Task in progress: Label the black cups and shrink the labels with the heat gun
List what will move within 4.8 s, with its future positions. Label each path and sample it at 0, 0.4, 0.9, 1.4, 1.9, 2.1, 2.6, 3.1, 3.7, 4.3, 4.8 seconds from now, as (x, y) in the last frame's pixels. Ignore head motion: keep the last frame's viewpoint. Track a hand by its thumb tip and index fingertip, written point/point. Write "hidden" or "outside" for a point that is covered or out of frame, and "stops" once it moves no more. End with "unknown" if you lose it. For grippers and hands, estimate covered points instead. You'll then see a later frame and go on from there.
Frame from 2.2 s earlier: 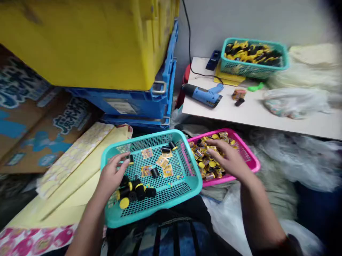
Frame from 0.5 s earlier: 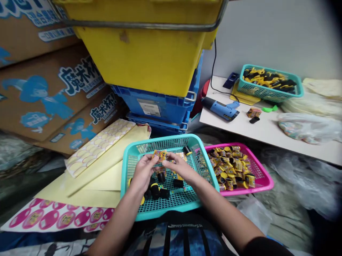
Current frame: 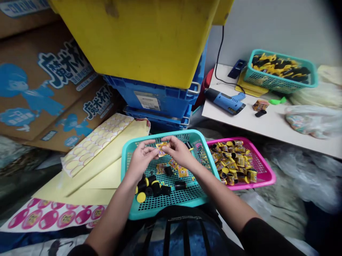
black cup with yellow lid: hidden hidden (144, 152) (182, 150) (178, 156) (179, 153) (175, 155) (181, 159) (215, 153) hidden hidden
yellow printed label sleeve: (162, 148) (147, 149) (140, 150) (165, 152) (171, 153) (172, 151) (177, 154) (183, 158) (217, 153) hidden hidden
left hand: (160, 150)/(155, 142) (151, 153)/(143, 140) (144, 150)/(135, 138) (166, 153)/(164, 150) (174, 152)/(173, 149) (176, 151)/(173, 147) (187, 159)/(183, 149) (195, 163)/(193, 153) (207, 162)/(206, 137) (151, 193)/(151, 174) (149, 191)/(152, 172)
right hand: (162, 147)/(161, 141) (158, 157)/(158, 156) (145, 161)/(141, 153) (192, 153)/(185, 145) (188, 159)/(185, 151) (189, 156)/(187, 148) (191, 157)/(186, 151) (201, 150)/(185, 149) (227, 155)/(221, 150) (165, 173)/(167, 164) (158, 197)/(154, 184)

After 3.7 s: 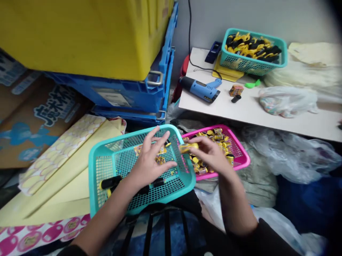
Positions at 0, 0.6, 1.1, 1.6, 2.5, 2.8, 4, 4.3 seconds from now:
black cup with yellow lid: hidden hidden hidden (156, 172) (156, 160) (155, 161) (151, 158) (146, 163)
yellow printed label sleeve: (139, 150) (139, 150) (139, 150) (141, 154) (146, 163) (147, 158) (144, 160) (140, 163)
left hand: (172, 161)/(169, 135) (125, 198)/(126, 178) (122, 197)/(127, 176) (138, 158)/(141, 157) (142, 169)/(139, 151) (142, 159)/(140, 155) (138, 158)/(142, 154) (147, 166)/(146, 158)
right hand: (192, 151)/(189, 145) (140, 175)/(143, 165) (133, 200)/(130, 187) (150, 183)/(153, 176) (142, 164)/(146, 165) (151, 155)/(150, 154) (149, 163)/(153, 154) (152, 159)/(148, 155)

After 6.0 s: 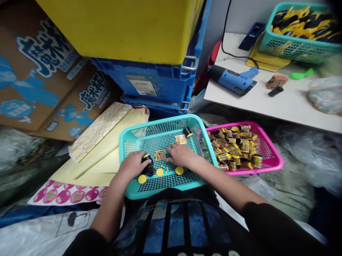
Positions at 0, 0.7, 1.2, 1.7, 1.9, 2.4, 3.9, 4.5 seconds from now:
black cup with yellow lid: hidden (176, 133) (201, 135) (191, 145) (192, 142) (188, 141) (178, 144) (176, 150)
yellow printed label sleeve: (160, 155) (160, 155) (174, 144) (173, 143) (175, 141) (175, 141) (172, 145) (173, 150)
left hand: (150, 158)/(149, 153) (155, 147)/(157, 145) (173, 139)/(175, 141) (170, 147)/(172, 154) (165, 143)/(167, 136) (171, 143)/(162, 135) (172, 143)/(171, 141) (181, 155)/(178, 146)
right hand: (167, 160)/(168, 155) (172, 135)/(175, 130) (204, 134)/(202, 130) (177, 146)/(173, 142) (179, 140)/(178, 145) (174, 140)/(177, 147) (179, 148)/(178, 139) (180, 147)/(173, 145)

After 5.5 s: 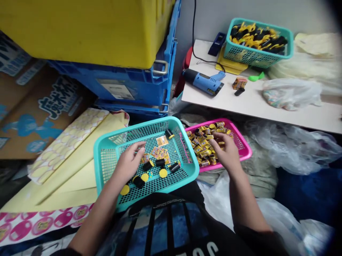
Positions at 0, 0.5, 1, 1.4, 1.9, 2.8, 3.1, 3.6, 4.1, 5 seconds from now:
black cup with yellow lid: (148, 165) (148, 165) (148, 165) (148, 165) (148, 165) (147, 156) (145, 153) (150, 147) (151, 148) (146, 150)
yellow printed label sleeve: (162, 141) (162, 141) (154, 145) (152, 144) (153, 149) (132, 142) (131, 150) (137, 151) (142, 151) (140, 151)
left hand: (146, 148)/(148, 144) (156, 145)/(159, 144) (152, 148)/(155, 147) (150, 155)/(151, 157) (153, 148)/(147, 144) (133, 142)/(128, 137) (129, 149)/(129, 149) (134, 150)/(137, 149) (143, 148)/(145, 146) (143, 150)/(145, 146)
right hand: (209, 139)/(211, 136) (156, 163)/(158, 164) (170, 140)/(169, 145) (155, 150)/(156, 152) (156, 148)/(156, 147) (144, 162)/(144, 157) (146, 158)/(142, 152) (151, 152)/(150, 143) (151, 152)/(151, 143) (156, 143)/(145, 146)

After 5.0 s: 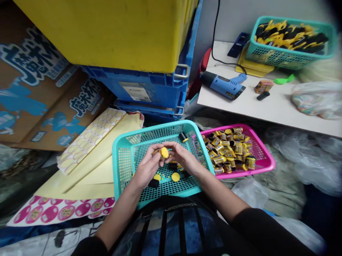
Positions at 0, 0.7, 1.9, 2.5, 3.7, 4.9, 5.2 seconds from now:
black cup with yellow lid: (154, 183) (154, 183) (154, 183) (150, 184) (158, 152) (165, 157) (166, 160)
yellow printed label sleeve: hidden hidden (158, 155) (145, 150) (152, 154) (162, 158) (163, 162)
left hand: (161, 153)/(162, 148) (158, 153)/(160, 151) (161, 161)/(159, 141) (143, 149)/(143, 147) (159, 157)/(157, 148) (159, 162)/(164, 149) (157, 160)/(161, 154)
right hand: (175, 146)/(162, 148) (230, 145)/(230, 140) (157, 154)/(160, 143) (152, 189)/(148, 177) (160, 158)/(160, 149) (170, 161)/(167, 150) (173, 166)/(168, 152)

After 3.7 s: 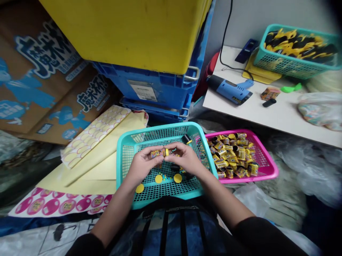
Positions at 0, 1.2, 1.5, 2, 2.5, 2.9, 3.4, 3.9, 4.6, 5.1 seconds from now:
black cup with yellow lid: (163, 152) (172, 158) (174, 161) (174, 161) (173, 159) (247, 145) hidden hidden hidden hidden
yellow printed label sleeve: (157, 154) (168, 159) (169, 162) (168, 161) (166, 158) (243, 145) hidden hidden hidden hidden
black cup with yellow lid: (187, 140) (187, 140) (187, 140) (187, 140) (187, 140) (187, 140) (186, 138) (183, 140) (188, 154) (189, 154)
yellow printed label sleeve: hidden hidden hidden hidden hidden hidden (179, 158) (179, 159) (174, 148) (174, 152)
left hand: (164, 158)/(162, 148) (165, 162)/(169, 150) (163, 160)/(167, 154) (176, 166)/(175, 156) (169, 158)/(170, 152) (175, 155)/(175, 141) (168, 160)/(169, 158) (175, 159)/(181, 158) (176, 149)/(172, 150) (170, 150)/(169, 150)
right hand: (166, 158)/(165, 150) (176, 162)/(173, 151) (179, 167)/(174, 153) (178, 159)/(170, 152) (182, 163)/(175, 147) (233, 151)/(234, 144) (189, 143)/(190, 142) (183, 146)/(182, 138) (177, 153)/(176, 152) (194, 147)/(189, 147)

